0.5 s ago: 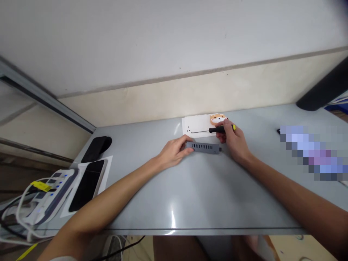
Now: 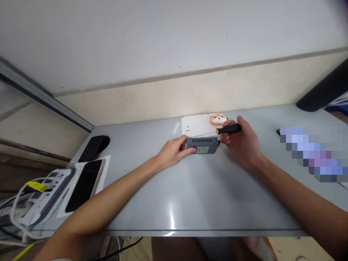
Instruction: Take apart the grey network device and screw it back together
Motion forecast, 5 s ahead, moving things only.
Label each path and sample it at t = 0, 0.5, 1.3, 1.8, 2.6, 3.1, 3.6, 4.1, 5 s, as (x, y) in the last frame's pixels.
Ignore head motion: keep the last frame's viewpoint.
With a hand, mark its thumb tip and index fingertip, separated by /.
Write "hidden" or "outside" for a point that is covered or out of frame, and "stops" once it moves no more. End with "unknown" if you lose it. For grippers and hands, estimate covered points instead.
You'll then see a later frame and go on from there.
grey network device: (203, 145) (204, 145) (202, 145) (198, 144) (199, 144) (199, 144) (200, 146) (201, 147) (209, 151)
black and yellow screwdriver: (222, 130) (221, 133) (212, 129) (237, 123) (237, 134) (238, 133) (213, 125) (217, 123) (239, 130)
small black screw: (189, 129) (189, 129) (189, 130) (205, 128) (207, 143) hidden hidden hidden hidden
small black screw: (188, 126) (188, 126) (188, 126) (188, 126) (188, 126) (188, 126) (188, 126) (193, 124) (208, 130)
left hand: (198, 148)/(189, 148) (194, 150)/(190, 142) (187, 146)/(191, 148) (183, 138)/(184, 143) (190, 145)/(201, 142) (186, 145)/(204, 144) (190, 149)/(206, 144) (189, 150)/(195, 144) (204, 167)/(202, 146)
right hand: (236, 111)/(226, 127) (233, 115)/(223, 131) (216, 122)/(211, 128) (254, 105)/(242, 121) (250, 115)/(241, 130) (251, 115)/(243, 129) (215, 113)/(210, 123) (227, 112)/(218, 122) (254, 116)/(244, 127)

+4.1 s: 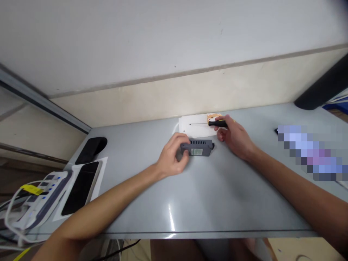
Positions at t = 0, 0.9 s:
grey network device: (198, 147) (206, 151)
black and yellow screwdriver: (214, 123) (236, 130)
small black screw: (190, 124) (206, 131)
left hand: (186, 151)/(192, 145) (201, 168)/(199, 146)
right hand: (223, 112)/(215, 122) (250, 116)/(241, 127)

